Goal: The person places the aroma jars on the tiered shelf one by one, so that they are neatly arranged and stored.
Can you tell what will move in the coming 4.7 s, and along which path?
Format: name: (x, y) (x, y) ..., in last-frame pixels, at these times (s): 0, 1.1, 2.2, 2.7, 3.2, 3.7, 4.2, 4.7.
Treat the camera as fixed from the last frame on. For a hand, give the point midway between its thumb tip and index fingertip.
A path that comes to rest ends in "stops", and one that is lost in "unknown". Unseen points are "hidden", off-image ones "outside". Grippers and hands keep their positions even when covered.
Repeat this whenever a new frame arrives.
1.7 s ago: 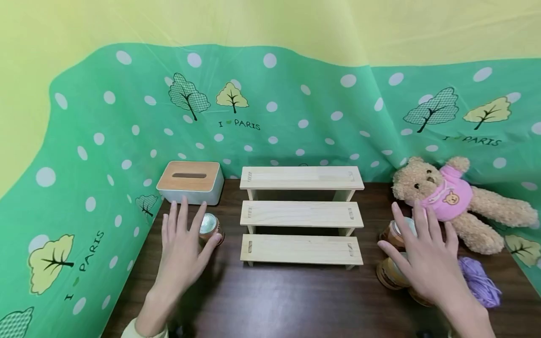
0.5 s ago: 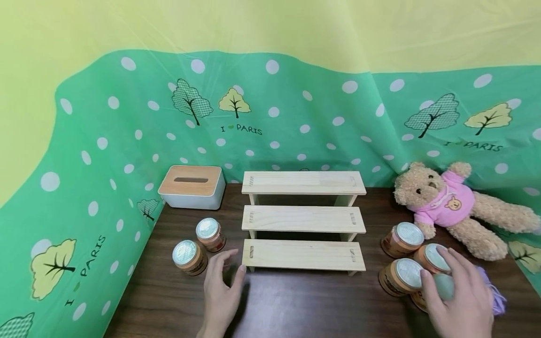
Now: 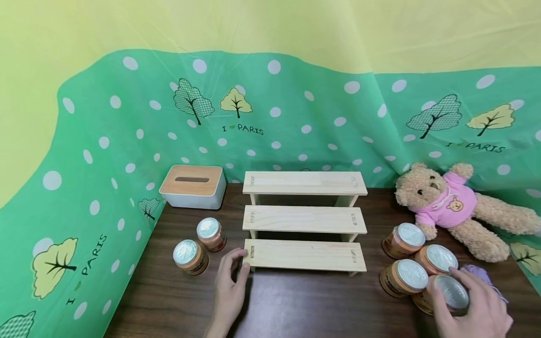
orange aroma jar with silver lid: (440, 296) (441, 295) (453, 300) (477, 286) (464, 260) (423, 241) (392, 226) (361, 215)
right hand: (457, 277) (450, 292) (471, 297) (497, 282) (480, 251) (437, 238) (404, 223) (370, 213)

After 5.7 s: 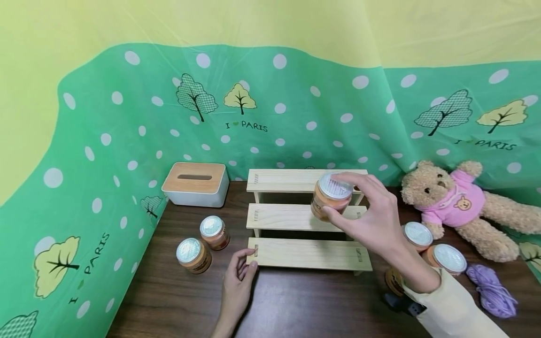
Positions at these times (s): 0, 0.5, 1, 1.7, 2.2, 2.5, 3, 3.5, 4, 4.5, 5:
orange aroma jar with silver lid: (331, 197) (319, 188) (304, 184) (292, 173) (281, 172) (277, 170) (272, 166) stops
right hand: (339, 193) (326, 183) (309, 179) (296, 168) (285, 167) (281, 165) (277, 161) (277, 160) (281, 160) (291, 163) (303, 174)

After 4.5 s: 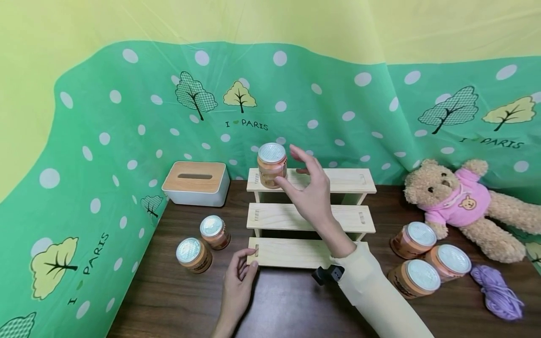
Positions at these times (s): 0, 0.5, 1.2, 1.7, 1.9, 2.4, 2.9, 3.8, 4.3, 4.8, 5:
right hand: (291, 162) (304, 173) (324, 189) (342, 202) (353, 208) (375, 223) (394, 232) (426, 251) (444, 260) (453, 268) (451, 271)

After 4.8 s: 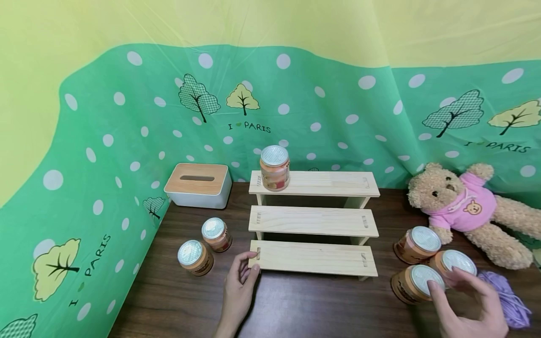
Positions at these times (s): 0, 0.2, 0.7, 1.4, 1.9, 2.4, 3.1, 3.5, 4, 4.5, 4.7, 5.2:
orange aroma jar with silver lid: (416, 284) (416, 284) (416, 284) (417, 286) (416, 287) (416, 287) (419, 289) (420, 287) (421, 272) (417, 250) (416, 240) (403, 215)
right hand: (458, 274) (456, 277) (446, 280) (440, 286) (436, 288) (431, 290) (437, 292) (436, 287) (435, 270) (432, 251) (430, 239) (417, 215)

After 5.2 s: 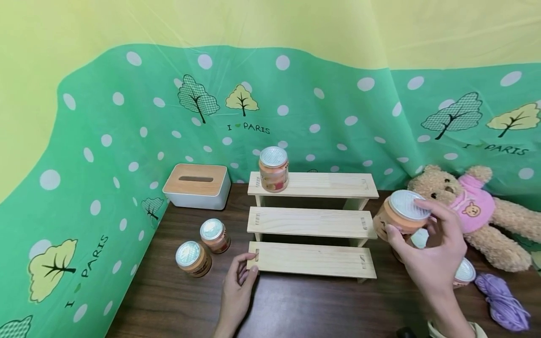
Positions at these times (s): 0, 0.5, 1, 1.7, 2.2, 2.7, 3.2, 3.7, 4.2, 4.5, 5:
orange aroma jar with silver lid: (402, 217) (392, 201) (383, 188) (368, 178) (365, 175) (362, 172) stops
right hand: (416, 217) (407, 198) (396, 184) (381, 174) (377, 172) (374, 169) (372, 167) (382, 171) (390, 183) (393, 193) (399, 216)

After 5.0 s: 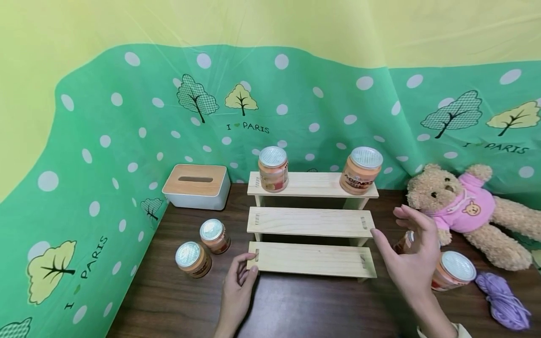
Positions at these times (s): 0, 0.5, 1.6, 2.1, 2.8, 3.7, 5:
right hand: (399, 215) (412, 237) (458, 253) (474, 261) (469, 264) (461, 268) (469, 276)

